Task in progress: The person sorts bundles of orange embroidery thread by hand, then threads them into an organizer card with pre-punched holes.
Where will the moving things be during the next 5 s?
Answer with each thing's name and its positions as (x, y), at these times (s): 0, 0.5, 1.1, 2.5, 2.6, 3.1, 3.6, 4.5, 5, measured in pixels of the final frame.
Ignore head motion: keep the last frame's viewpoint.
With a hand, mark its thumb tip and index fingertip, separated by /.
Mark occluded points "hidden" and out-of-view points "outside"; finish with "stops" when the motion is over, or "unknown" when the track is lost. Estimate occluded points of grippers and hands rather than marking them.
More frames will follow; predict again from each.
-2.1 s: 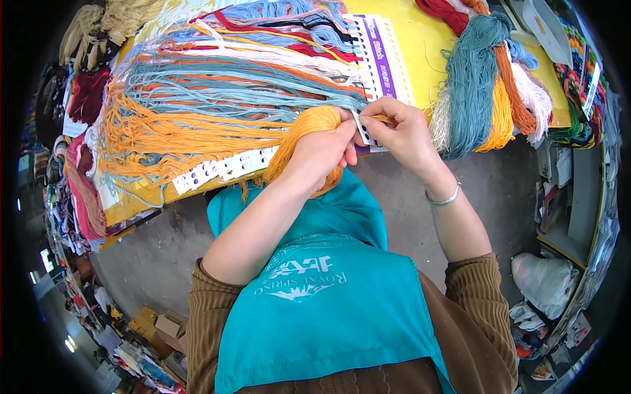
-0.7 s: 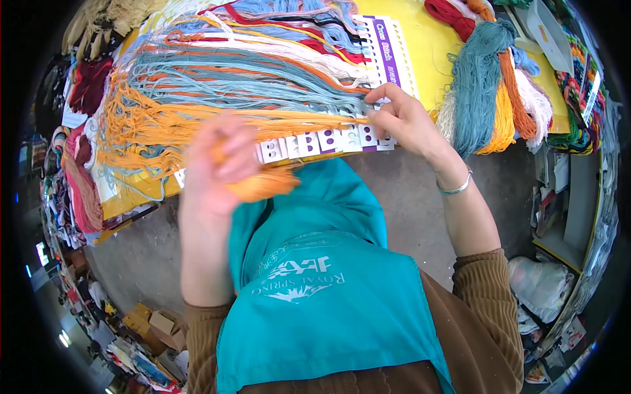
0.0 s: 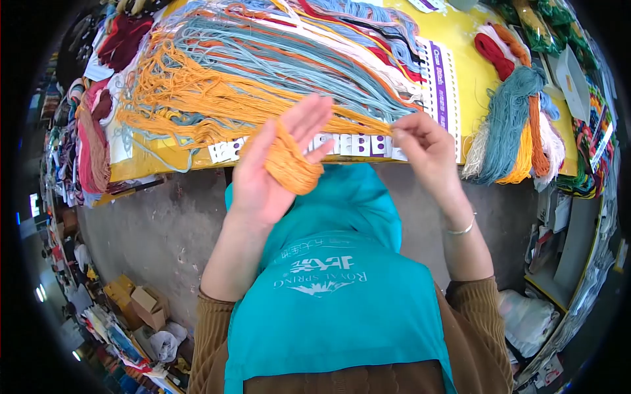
orange embroidery thread bundle: (290, 163) (302, 163) (297, 162) (285, 152) (286, 152) (239, 187) (182, 201) (375, 133) (386, 129)
small group of orange strands: hidden (326, 133) (322, 135) (324, 136) (324, 138) (407, 169) (510, 230) (437, 127) (440, 131)
left hand: (265, 113)/(314, 96) (295, 133)/(331, 118) (299, 135)/(329, 120) (306, 162)/(327, 134) (304, 157)/(324, 133) (162, 160)/(160, 168) (85, 228)/(84, 202) (415, 127)/(417, 126) (431, 143)/(427, 141)
right hand: (397, 133)/(396, 128) (343, 142)/(343, 143) (320, 149)/(320, 146) (342, 143)/(338, 142) (333, 145)/(331, 143) (498, 154)/(497, 168) (562, 217)/(560, 211) (444, 134)/(442, 131) (440, 132)/(437, 130)

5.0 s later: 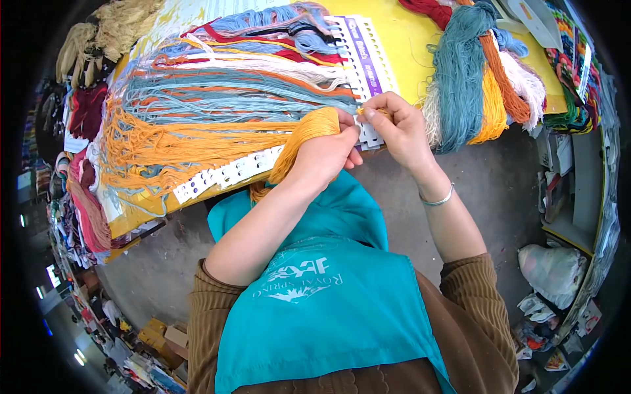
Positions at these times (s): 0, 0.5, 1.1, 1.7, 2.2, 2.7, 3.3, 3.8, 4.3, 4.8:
orange embroidery thread bundle: (308, 130) (302, 135) (295, 132) (283, 136) (300, 135) (284, 180) (182, 185) (226, 198) (215, 179) (214, 175)
small group of orange strands: (369, 111) (373, 122) (362, 122) (351, 130) (353, 124) (316, 123) hidden hidden hidden hidden
small group of orange strands: hidden hidden hidden hidden hidden hidden hidden (233, 169) (242, 156) (240, 153)
white and purple organizer card: (367, 71) (368, 75) (366, 74) (365, 75) (363, 73) (361, 76) (357, 74) (344, 84) stops
left hand: (361, 127)/(359, 127) (348, 137)/(344, 129) (336, 129)/(338, 133) (324, 127)/(331, 135) (347, 128)/(353, 133) (281, 116)/(277, 136) (148, 156)/(179, 128) (203, 170)/(250, 139) (238, 167)/(240, 138) (239, 162)/(246, 136)
right hand: (368, 112)/(366, 111) (363, 124)/(363, 122) (357, 127)/(357, 121) (344, 132)/(353, 119) (345, 121)/(354, 116) (355, 117)/(356, 108) (355, 117)/(352, 111) (247, 174)/(245, 173) (262, 167)/(263, 162) (260, 169)/(262, 165)

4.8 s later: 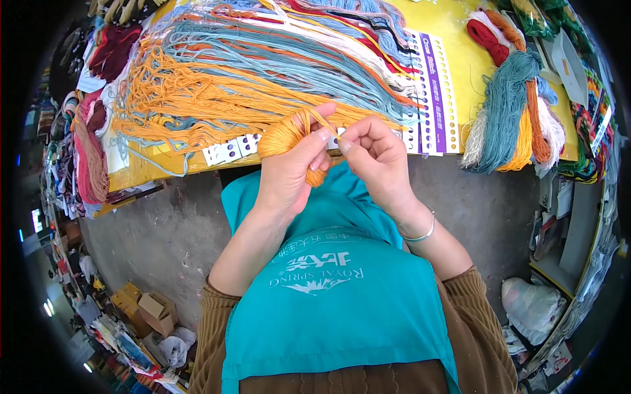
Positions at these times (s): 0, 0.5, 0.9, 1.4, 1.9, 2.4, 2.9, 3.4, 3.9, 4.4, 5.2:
orange embroidery thread bundle: (287, 139) (287, 139) (288, 139) (287, 139) (289, 140) (310, 153) (303, 147) (290, 146) (207, 201) (135, 250) (317, 173)
small group of orange strands: (325, 123) (327, 123) (328, 123) (327, 123) (330, 124) (336, 125) (338, 129) (344, 141) (413, 164) (523, 200) (408, 167)
left hand: (326, 132)/(332, 109) (326, 129)/(329, 108) (327, 132)/(332, 110) (325, 135)/(329, 113) (330, 135)/(334, 114) (306, 120)/(335, 108) (321, 123)/(338, 113) (320, 133)/(335, 136) (133, 183)/(131, 189) (68, 293)/(62, 282) (398, 169)/(393, 171)
right hand: (343, 146)/(347, 142) (351, 136)/(355, 136) (351, 138)/(351, 134) (342, 138)/(345, 136) (348, 135)/(350, 136) (328, 138)/(328, 135) (341, 138)/(341, 137) (351, 153)/(354, 155) (528, 139)/(521, 157) (586, 195)/(585, 190) (406, 185)/(404, 144)

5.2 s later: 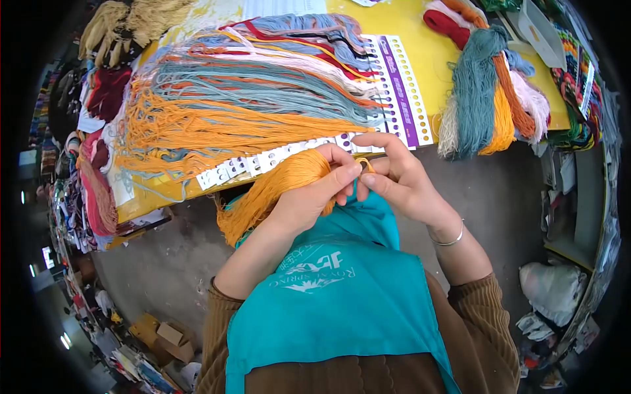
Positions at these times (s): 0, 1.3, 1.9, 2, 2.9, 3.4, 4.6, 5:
orange embroidery thread bundle: (281, 180) (327, 150) (321, 137) (329, 137) (301, 174) (174, 180) (138, 266) (136, 292)
small group of orange strands: (365, 163) (414, 128) (392, 133) (392, 133) (348, 126) (244, 148) hidden hidden
white and purple organizer card: (404, 91) (394, 88) (388, 87) (389, 88) (388, 90) (388, 86) (393, 83) (393, 83)
left hand: (353, 165)/(352, 169) (395, 130)/(396, 131) (371, 129)/(370, 132) (378, 133)/(379, 140) (294, 115)/(293, 134) (110, 123)/(119, 110) (145, 285)/(146, 271) (169, 314)/(167, 289)
right hand: (365, 180)/(359, 143) (402, 129)/(403, 128) (385, 134)/(391, 125) (383, 133)/(391, 124) (395, 123)/(390, 114) (394, 124)/(389, 112) (130, 260)/(128, 253) (125, 283)/(120, 275)

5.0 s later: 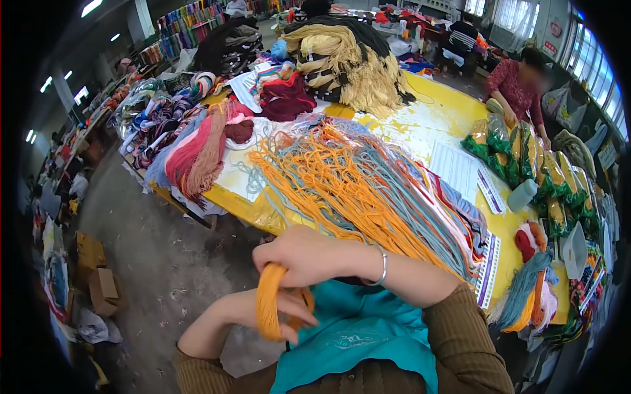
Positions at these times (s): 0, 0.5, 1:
orange embroidery thread bundle: (270, 297) (252, 221) (287, 254)
left hand: (296, 339)/(311, 318) (250, 222)/(247, 198) (306, 265)/(309, 257)
right hand: (275, 283)/(271, 271) (297, 250)/(292, 238) (291, 255)/(288, 238)

